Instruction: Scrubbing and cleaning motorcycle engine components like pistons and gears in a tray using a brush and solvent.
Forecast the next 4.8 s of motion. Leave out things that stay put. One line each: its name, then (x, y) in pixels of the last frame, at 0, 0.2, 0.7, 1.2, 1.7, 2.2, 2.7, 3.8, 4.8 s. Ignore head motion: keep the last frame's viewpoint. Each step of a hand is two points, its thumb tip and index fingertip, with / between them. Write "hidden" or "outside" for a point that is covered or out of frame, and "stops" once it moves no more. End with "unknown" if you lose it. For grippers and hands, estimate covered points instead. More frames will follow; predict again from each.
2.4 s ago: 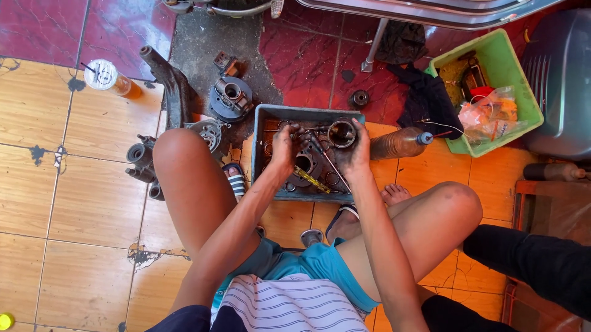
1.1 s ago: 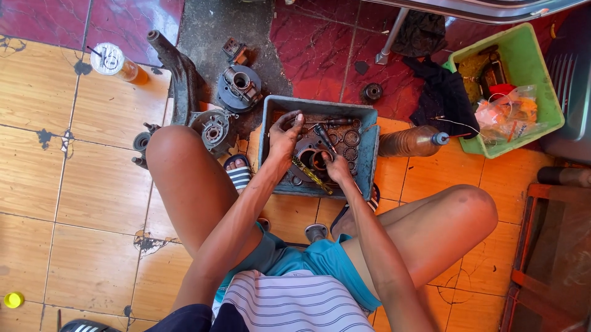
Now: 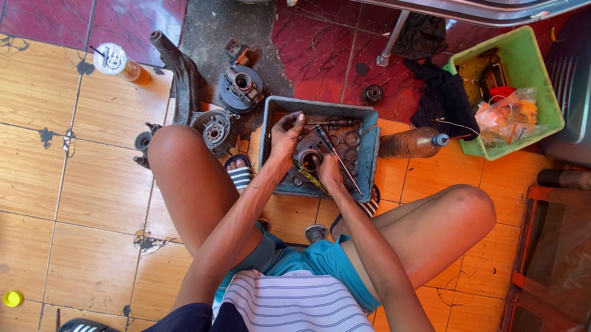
yellow scrub brush: (311, 177) (311, 177) (311, 177) (307, 177) (306, 168) (335, 121) (318, 122) (332, 113) (315, 125)
small dark metal gear: (293, 123) (292, 122) (292, 120) (296, 122) (291, 111) (304, 118) (300, 121) (300, 123) (298, 126)
left hand: (303, 115)/(300, 114) (302, 115)/(300, 114) (302, 112)/(300, 112) (297, 115)/(300, 109) (288, 107)/(291, 105) (304, 113)/(306, 114) (308, 113)/(306, 111) (305, 118)/(308, 120) (307, 122)/(306, 114)
right hand: (313, 158)/(315, 159) (312, 158)/(313, 159) (322, 161)/(328, 173) (318, 187)/(329, 181) (317, 184)/(322, 170) (336, 150)/(340, 130) (323, 146)/(325, 126) (337, 139)/(336, 121) (321, 143)/(323, 128)

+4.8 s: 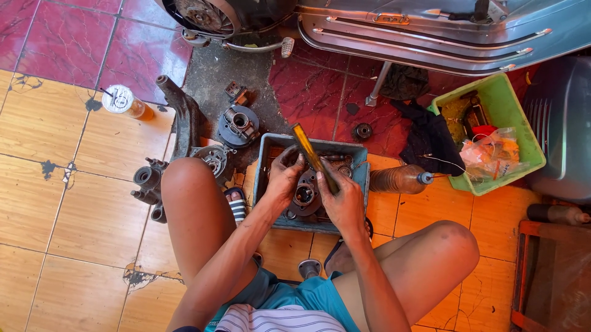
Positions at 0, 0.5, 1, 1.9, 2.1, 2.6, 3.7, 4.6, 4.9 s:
yellow scrub brush: (312, 157) (320, 152) (322, 152) (320, 155) (323, 154) (315, 161) (323, 151) stops
right hand: (318, 173)/(320, 159) (325, 168)/(325, 155) (330, 170)/(330, 156) (326, 173)/(327, 159) (330, 172)/(332, 159) (321, 175)/(323, 163) (329, 168)/(330, 155) stops

